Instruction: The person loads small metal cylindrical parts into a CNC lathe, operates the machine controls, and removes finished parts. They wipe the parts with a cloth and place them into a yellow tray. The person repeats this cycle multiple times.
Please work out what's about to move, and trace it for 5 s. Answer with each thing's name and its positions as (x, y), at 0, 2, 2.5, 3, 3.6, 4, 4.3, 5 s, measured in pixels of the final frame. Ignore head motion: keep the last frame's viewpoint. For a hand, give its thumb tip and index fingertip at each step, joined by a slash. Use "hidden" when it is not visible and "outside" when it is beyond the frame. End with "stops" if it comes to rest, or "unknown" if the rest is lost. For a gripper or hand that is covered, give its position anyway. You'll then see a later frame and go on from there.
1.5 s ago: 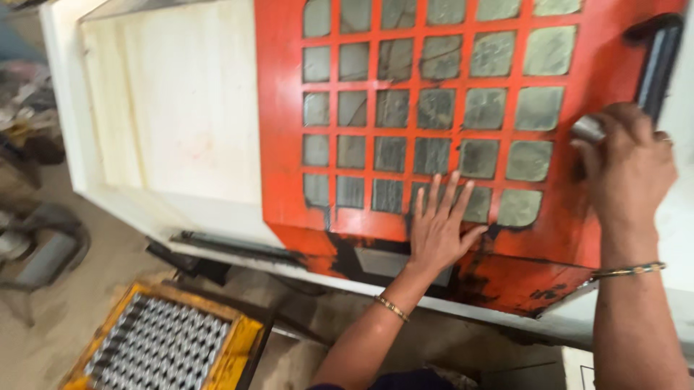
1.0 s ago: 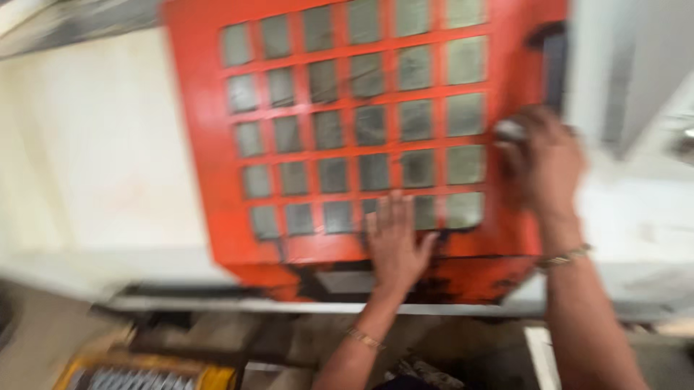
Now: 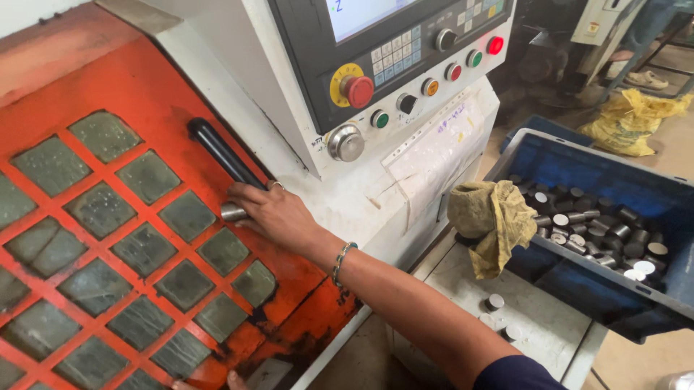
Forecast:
dull steel cylinder blank: (233, 212) hidden hidden (219, 233) (221, 230) (219, 232) (232, 222) (232, 215)

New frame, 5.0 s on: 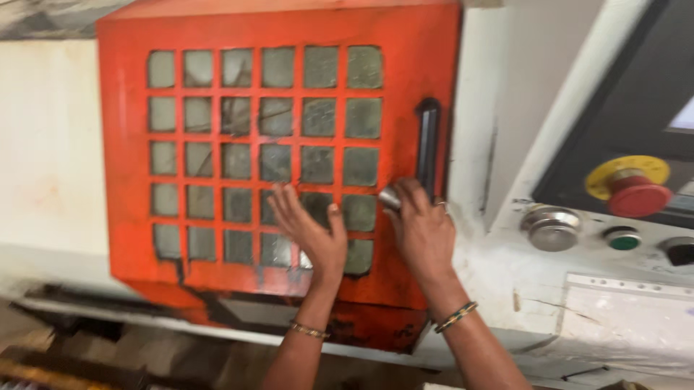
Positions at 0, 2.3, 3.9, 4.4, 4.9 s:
dull steel cylinder blank: (389, 197) hidden hidden hidden (368, 206)

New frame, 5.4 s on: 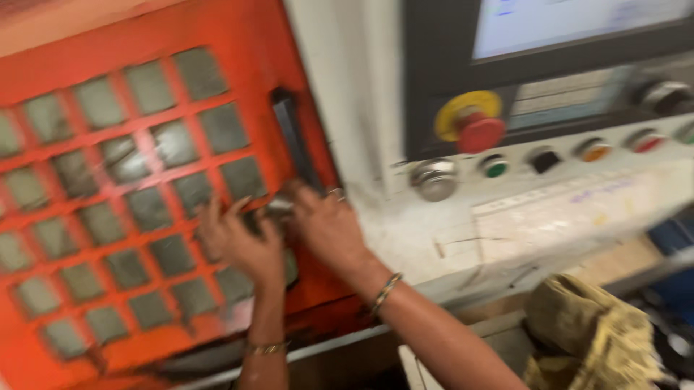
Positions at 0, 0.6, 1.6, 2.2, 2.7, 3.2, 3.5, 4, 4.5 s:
orange sliding machine door with window grid: (130, 200) (130, 200) (130, 200) (130, 200) (130, 200) (125, 211) (54, 233) outside outside
dull steel cylinder blank: (280, 205) (296, 190) (299, 182) (295, 189) (302, 209) (314, 231) (247, 262) (166, 368) (184, 256)
left hand: (259, 207)/(243, 200) (277, 227)/(252, 191) (272, 267)/(252, 224) (281, 265)/(243, 239) (284, 177)/(284, 156) (333, 134)/(338, 145) (260, 169)/(271, 175) (15, 248)/(45, 240) outside
right hand: (293, 218)/(296, 203) (302, 206)/(296, 180) (308, 196)/(306, 177) (297, 206)/(296, 179) (302, 222)/(302, 195) (311, 239)/(311, 221) (248, 277)/(247, 252) (176, 382)/(165, 344) (183, 263)/(185, 247)

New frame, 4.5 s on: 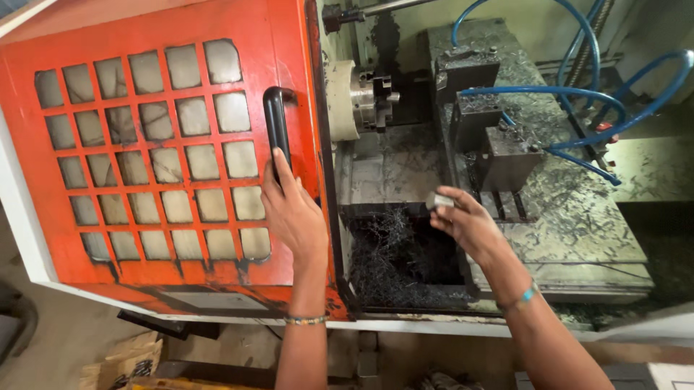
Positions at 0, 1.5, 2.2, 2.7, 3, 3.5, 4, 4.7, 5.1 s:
orange sliding machine door with window grid: (157, 163) (152, 172) (154, 166) (190, 191) (192, 193) (163, 174) (158, 174) (150, 173) (146, 173)
dull steel cylinder blank: (440, 202) (399, 109) hidden hidden hidden hidden hidden hidden hidden
left hand: (296, 177)/(275, 150) (283, 196)/(288, 184) (289, 193)/(293, 184) (296, 185)/(295, 170) (299, 182)/(298, 166) (293, 194)/(291, 184) (291, 197)/(287, 190) (291, 200)/(285, 192) (290, 208)/(290, 201)
right hand: (443, 207)/(439, 193) (403, 105)/(406, 98) (398, 99)/(396, 103) (395, 91)/(400, 108) unknown

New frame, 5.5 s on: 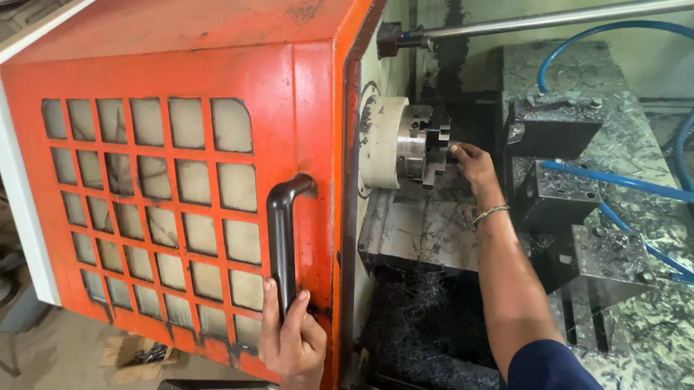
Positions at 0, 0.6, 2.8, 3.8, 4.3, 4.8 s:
orange sliding machine door with window grid: (152, 217) (149, 212) (420, 203) (375, 357) stops
left hand: (298, 305)/(299, 290) (290, 295)/(279, 282) outside outside outside outside
right hand: (452, 145)/(454, 143) (444, 136)/(445, 138) outside outside outside outside

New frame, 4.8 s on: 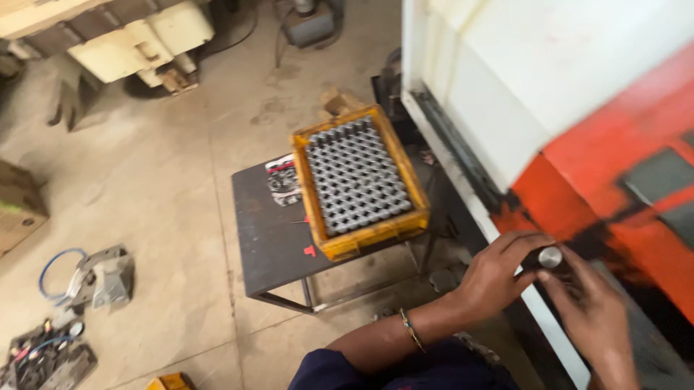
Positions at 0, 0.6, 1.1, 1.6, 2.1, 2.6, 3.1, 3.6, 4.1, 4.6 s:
orange sliding machine door with window grid: (629, 195) (629, 195) (629, 195) (629, 195) (629, 195) (629, 195) (629, 195) (629, 195) outside outside
shiny machined steel cylinder: (548, 258) (374, 192) (319, 152) (310, 147) (306, 147) hidden hidden hidden hidden hidden
left hand: (537, 276)/(546, 240) (370, 201)/(366, 181) (343, 201)/(335, 183) (341, 200)/(335, 183) (338, 203)/(335, 194) (354, 199)/(355, 194) (442, 203)/(447, 196) (613, 300)/(653, 281) outside outside
right hand: (543, 275)/(557, 249) (373, 198)/(378, 186) (323, 160)/(317, 148) (314, 152)/(311, 143) (328, 165)/(335, 167) (390, 188)/(396, 173) outside outside outside outside

